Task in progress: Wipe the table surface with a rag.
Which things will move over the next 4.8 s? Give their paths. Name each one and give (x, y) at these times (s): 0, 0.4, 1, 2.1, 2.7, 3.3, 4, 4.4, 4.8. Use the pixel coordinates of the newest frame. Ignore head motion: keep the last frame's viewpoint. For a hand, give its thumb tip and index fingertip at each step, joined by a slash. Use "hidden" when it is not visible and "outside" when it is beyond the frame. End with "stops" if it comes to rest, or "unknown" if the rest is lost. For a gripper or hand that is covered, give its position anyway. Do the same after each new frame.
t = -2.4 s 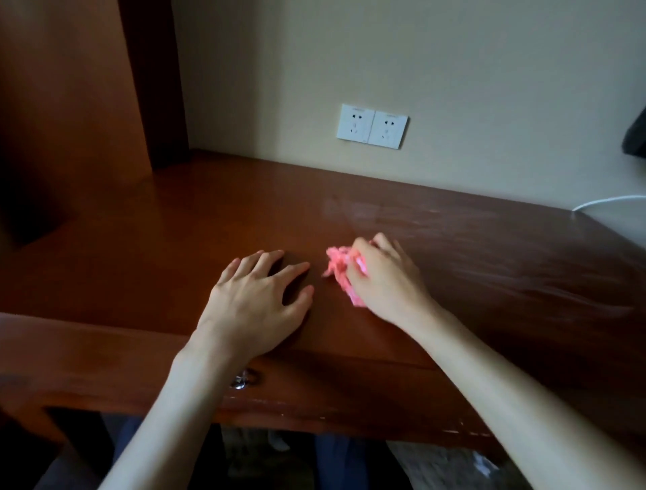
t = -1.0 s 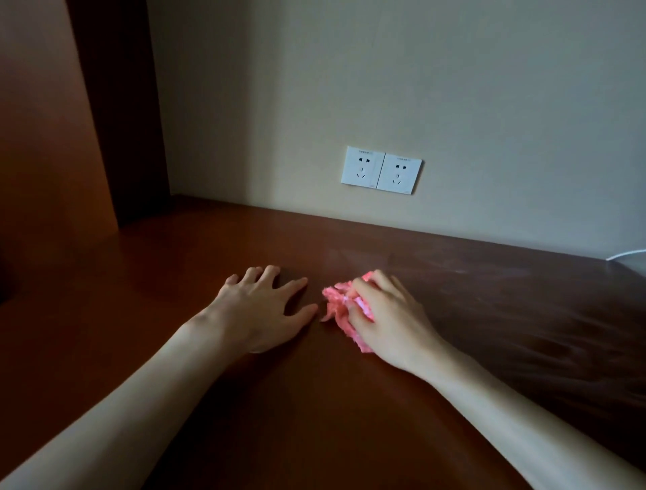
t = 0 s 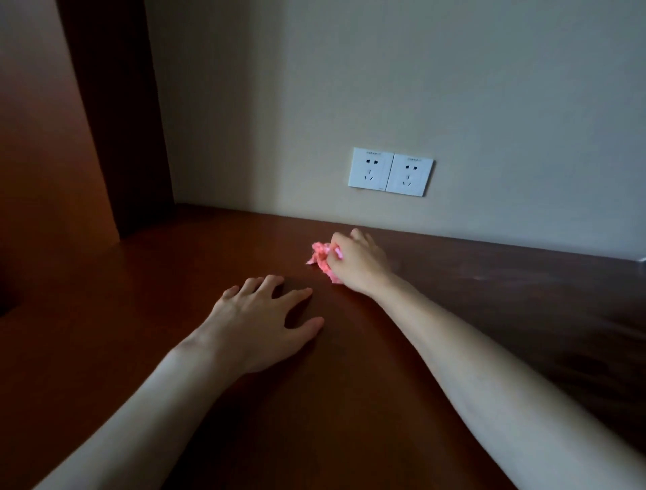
pink rag: (326, 259) (361, 348) (327, 246) (353, 305) (334, 235) (386, 373) (342, 235) (357, 282) outside
left hand: (326, 318)/(314, 283) (326, 321)/(311, 287) (323, 316)/(314, 282) (326, 318)/(312, 284) (326, 315)/(315, 277) (327, 322)/(312, 288) (326, 315)/(315, 281) (329, 320)/(312, 286) outside/(363, 402)
right hand: (332, 252)/(335, 251) (361, 340)/(363, 332) (331, 239)/(332, 240) (353, 297)/(357, 294) (341, 230)/(342, 231) (387, 366)/(387, 358) (348, 232)/(350, 232) (362, 276)/(368, 273) outside/(440, 485)

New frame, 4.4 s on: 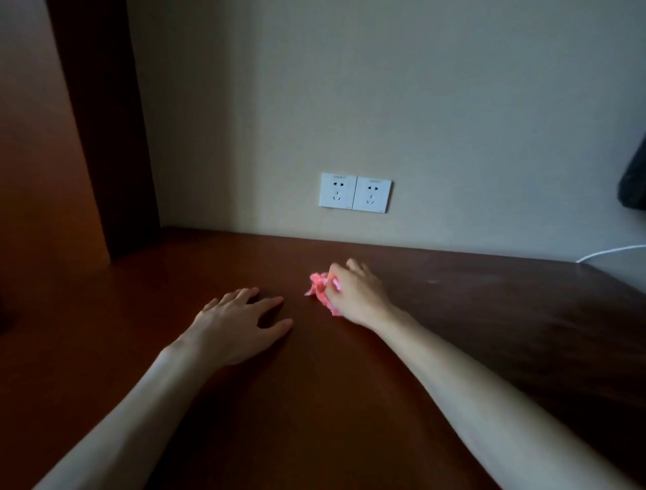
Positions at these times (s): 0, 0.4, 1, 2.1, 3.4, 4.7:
pink rag: (324, 290) (373, 451) (372, 432) (394, 461) (384, 387) (372, 347)
left hand: (296, 320)/(283, 295) (344, 445)/(319, 381) (340, 458)/(319, 393) (349, 402)/(326, 361) (330, 348)/(315, 314) (337, 334)/(325, 302)
right hand: (328, 285)/(334, 282) (373, 447)/(375, 436) (379, 423)/(383, 415) (386, 463)/(371, 420) (383, 383)/(372, 371) (365, 351)/(358, 339)

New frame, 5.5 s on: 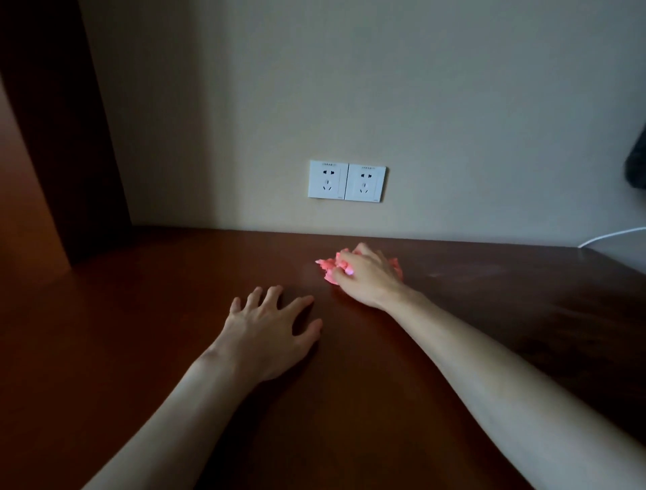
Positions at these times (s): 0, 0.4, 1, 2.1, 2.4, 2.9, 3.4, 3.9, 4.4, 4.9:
pink rag: (341, 268) (345, 289) (327, 247) (330, 263) (355, 314) (336, 250) (348, 279) (351, 296) (338, 248) (362, 341)
right hand: (333, 268)/(338, 266) (340, 289)/(337, 280) (321, 242)/(327, 245) (323, 260)/(327, 259) (353, 315)/(347, 307) (330, 244)/(336, 248) (341, 278)/(344, 272) (354, 292)/(348, 290) (330, 243)/(336, 249) (359, 345)/(349, 329)

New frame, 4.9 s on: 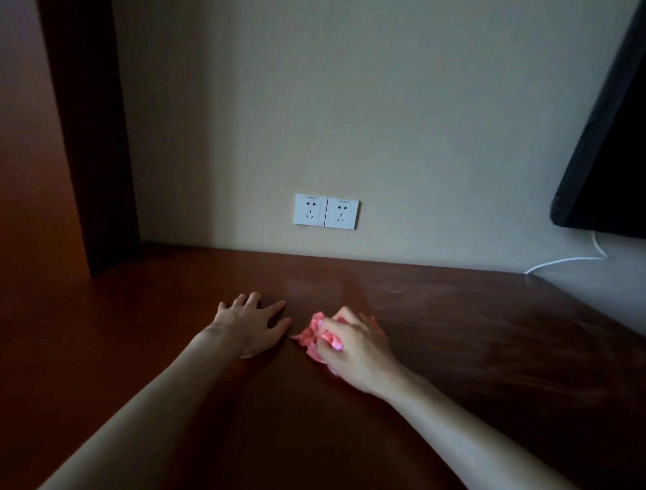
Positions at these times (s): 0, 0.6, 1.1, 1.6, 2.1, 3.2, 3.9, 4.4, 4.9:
pink rag: (325, 338) (313, 276) (323, 313) (363, 418) (355, 400) (373, 430) (382, 429) (389, 401) (381, 381)
left hand: (292, 321)/(284, 299) (295, 320)/(284, 300) (304, 330)/(292, 312) (325, 410)/(308, 370) (324, 412)/(310, 367) (325, 415)/(309, 371) (328, 391)/(306, 368) (331, 398)/(313, 361) (331, 397)/(312, 359)
right hand: (321, 340)/(317, 330) (305, 272)/(308, 271) (317, 312)/(316, 304) (359, 420)/(346, 400) (348, 399)/(343, 377) (368, 432)/(361, 415) (367, 427)/(368, 412) (368, 399)/(375, 416) (358, 373)/(371, 375)

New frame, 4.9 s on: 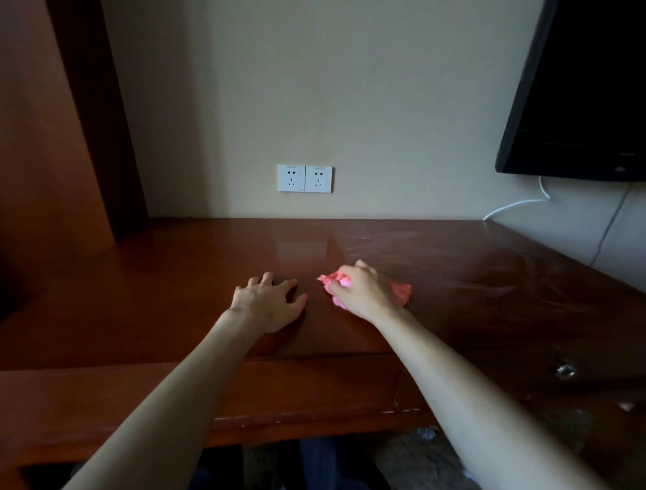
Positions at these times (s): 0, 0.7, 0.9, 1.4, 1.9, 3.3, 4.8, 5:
pink rag: (344, 286) (328, 242) (322, 225) (323, 233) (326, 232) (342, 251) (346, 221) (341, 222)
left hand: (307, 294)/(295, 277) (302, 241)/(294, 230) stops
right hand: (327, 280)/(338, 284) (313, 235)/(322, 242) (312, 221)/(319, 224) (310, 231)/(318, 231) (315, 228)/(323, 228) (328, 247)/(335, 249) (334, 216)/(341, 219) (334, 219)/(341, 220)

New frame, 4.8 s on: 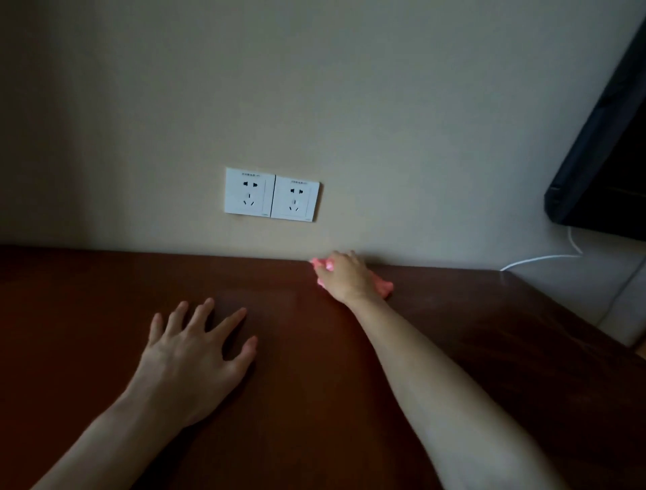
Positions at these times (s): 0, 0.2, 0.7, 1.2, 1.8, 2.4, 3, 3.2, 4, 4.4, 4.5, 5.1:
pink rag: (332, 271) (323, 271) (320, 285) outside outside outside outside outside outside (370, 311) (359, 284) (393, 361)
left hand: (258, 337)/(244, 300) (258, 336)/(244, 300) (255, 340)/(241, 303) (353, 476)/(324, 414) outside/(320, 456) outside/(325, 448) outside/(330, 455) outside/(328, 454) (380, 458)/(342, 404) (347, 344)/(340, 309) stops
right hand: (313, 262)/(323, 265) (313, 265)/(323, 265) (300, 274)/(315, 287) outside outside outside outside outside outside (347, 303)/(359, 306) (339, 277)/(350, 279) (368, 356)/(380, 359)

